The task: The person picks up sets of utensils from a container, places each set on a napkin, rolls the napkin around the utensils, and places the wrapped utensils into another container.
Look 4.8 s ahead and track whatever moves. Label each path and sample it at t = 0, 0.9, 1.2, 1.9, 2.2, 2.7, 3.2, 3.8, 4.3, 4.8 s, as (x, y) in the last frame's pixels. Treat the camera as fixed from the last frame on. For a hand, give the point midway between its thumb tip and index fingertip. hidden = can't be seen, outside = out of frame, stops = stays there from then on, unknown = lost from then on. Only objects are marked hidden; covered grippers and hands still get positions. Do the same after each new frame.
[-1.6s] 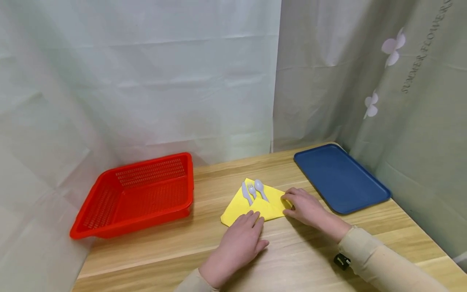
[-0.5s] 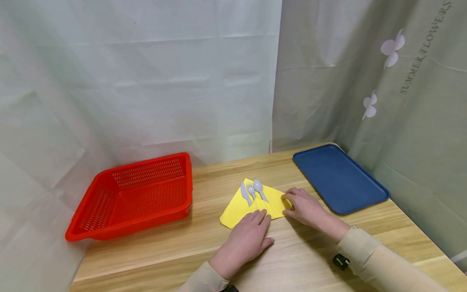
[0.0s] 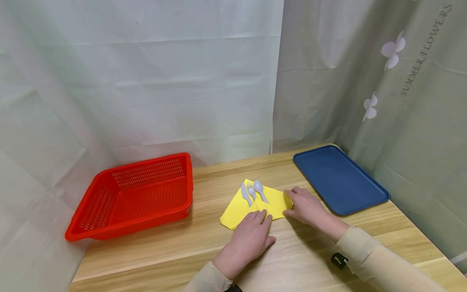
right hand: (277, 204) (276, 206) (274, 204) (279, 214) (278, 212) (275, 210) (267, 211) (263, 212) (262, 213) (260, 216)

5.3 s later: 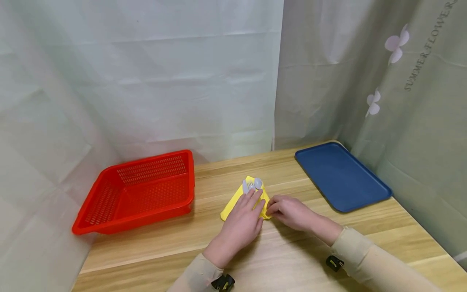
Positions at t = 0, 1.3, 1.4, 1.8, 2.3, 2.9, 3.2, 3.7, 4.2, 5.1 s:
left hand: (255, 211) (253, 221) (254, 221) (260, 218) (259, 216) (255, 223) (254, 223) (254, 223) (253, 222) (250, 220)
right hand: (262, 216) (266, 211) (266, 208) (263, 205) (263, 205) (264, 213) (267, 216) (270, 216) (266, 216) (265, 215)

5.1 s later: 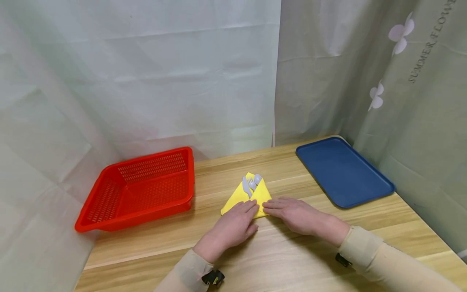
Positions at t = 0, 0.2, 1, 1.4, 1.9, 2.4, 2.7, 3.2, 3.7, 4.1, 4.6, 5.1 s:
left hand: (250, 217) (248, 215) (222, 211) (223, 208) (223, 211) (227, 207) (232, 213) (234, 216) (233, 218) (236, 209) (237, 212) (245, 209)

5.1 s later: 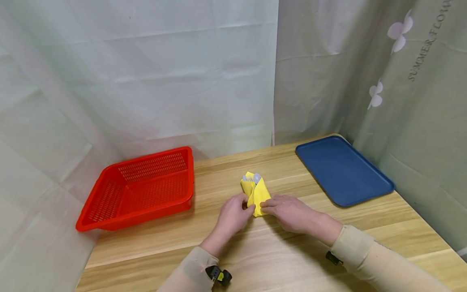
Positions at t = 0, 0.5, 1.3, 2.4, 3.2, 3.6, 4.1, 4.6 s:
left hand: (244, 208) (251, 206) (252, 204) (255, 205) (260, 215) (262, 218) stops
right hand: (261, 212) (260, 213) (261, 213) (269, 217) (272, 215) (274, 205) (268, 209) (270, 210)

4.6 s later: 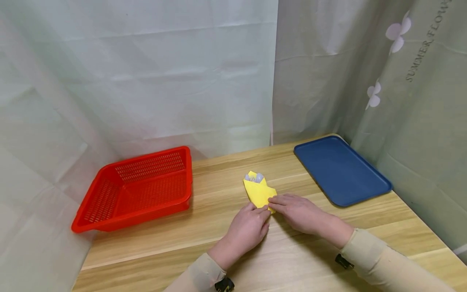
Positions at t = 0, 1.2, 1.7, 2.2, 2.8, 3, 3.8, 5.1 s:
left hand: (262, 218) (255, 219) (243, 208) (243, 208) (242, 201) (243, 202) (247, 200) (249, 200)

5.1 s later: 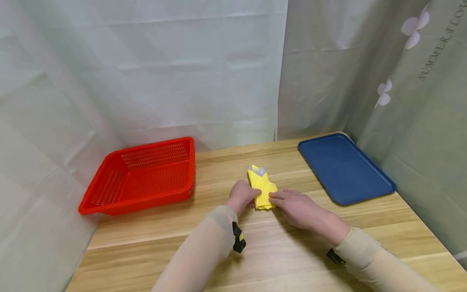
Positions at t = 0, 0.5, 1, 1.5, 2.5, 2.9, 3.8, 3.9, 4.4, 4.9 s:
yellow napkin: (263, 189) (263, 189) (263, 189) (261, 189) (256, 181) (253, 179) (248, 176) stops
set of gray plastic utensils: (258, 171) (258, 169) (259, 168) (258, 168) (253, 162) (249, 159) (242, 156) stops
left hand: (249, 194) (250, 192) (251, 191) (251, 190) (251, 186) (250, 184) (245, 181) stops
right hand: (268, 205) (268, 205) (268, 206) (266, 207) (263, 201) (260, 199) (253, 187) (252, 187) (252, 182) (254, 178)

